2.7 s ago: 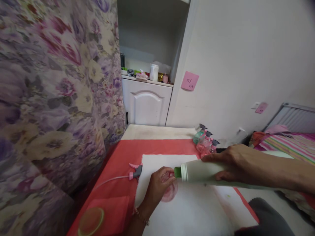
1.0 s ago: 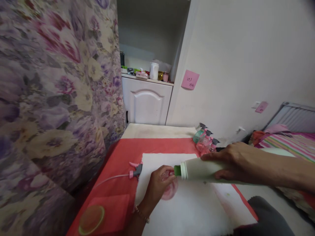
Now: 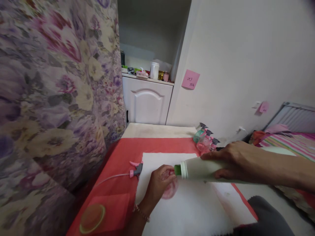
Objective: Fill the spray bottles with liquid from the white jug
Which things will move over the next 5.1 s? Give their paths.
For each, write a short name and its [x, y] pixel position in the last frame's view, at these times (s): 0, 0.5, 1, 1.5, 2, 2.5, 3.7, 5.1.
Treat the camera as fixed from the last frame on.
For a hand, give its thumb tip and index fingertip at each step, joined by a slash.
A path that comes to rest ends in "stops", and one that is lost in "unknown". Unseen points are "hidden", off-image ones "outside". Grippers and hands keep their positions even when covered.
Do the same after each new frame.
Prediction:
white jug with green spout: [234, 168] [234, 168] [234, 167] [233, 167] [233, 167] [233, 166] [232, 165] [231, 187]
right hand: [218, 174]/[203, 159] [217, 173]/[203, 159] [218, 174]/[203, 160] [217, 175]/[203, 160] [216, 175]/[202, 160] [217, 176]/[202, 159] [215, 173]/[201, 161] [225, 181]/[215, 164]

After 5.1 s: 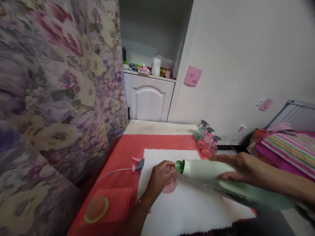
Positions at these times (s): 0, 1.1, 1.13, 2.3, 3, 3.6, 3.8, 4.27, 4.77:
white jug with green spout: [231, 182] [172, 139] [172, 138] [176, 141] stops
clear pink spray bottle: [169, 181] [170, 177] [170, 177] [191, 186] [184, 189] [186, 191] [191, 190] [189, 193] [191, 194]
left hand: [175, 171]/[176, 167] [174, 171]/[175, 166] [174, 171]/[175, 166] [191, 173]/[188, 168] [160, 202]/[155, 187] [158, 205]/[157, 189] [157, 205]/[156, 189] [152, 208]/[147, 194] [134, 172]/[137, 169]
right hand: [226, 176]/[216, 160] [174, 146]/[183, 135] [173, 147]/[182, 135] [204, 199]/[201, 186] [190, 206]/[188, 174] [186, 199]/[186, 174] [191, 197]/[191, 176] [189, 202]/[190, 178] [191, 196]/[191, 179]

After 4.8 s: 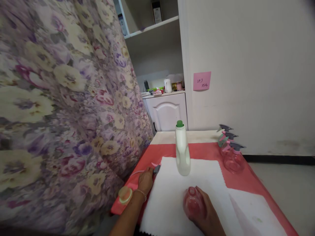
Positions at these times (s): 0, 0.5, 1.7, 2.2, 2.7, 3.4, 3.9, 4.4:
grey and pink spray head with tube: [156, 169] hidden [182, 168] [193, 181] stops
right hand: [193, 205]/[197, 189] [193, 204]/[197, 189] [193, 210]/[197, 187] [191, 211]/[197, 186] [190, 211]/[197, 187] [191, 211]/[196, 186] [191, 212]/[196, 186] [197, 196]/[193, 182]

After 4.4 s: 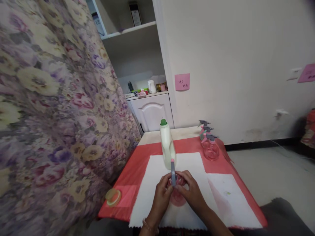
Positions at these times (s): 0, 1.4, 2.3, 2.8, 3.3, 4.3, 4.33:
left hand: [175, 184]/[175, 173] [172, 173]/[174, 174] [175, 173]/[172, 178] stops
right hand: [178, 185]/[175, 173] [174, 183]/[178, 181] [176, 182]/[175, 179] stops

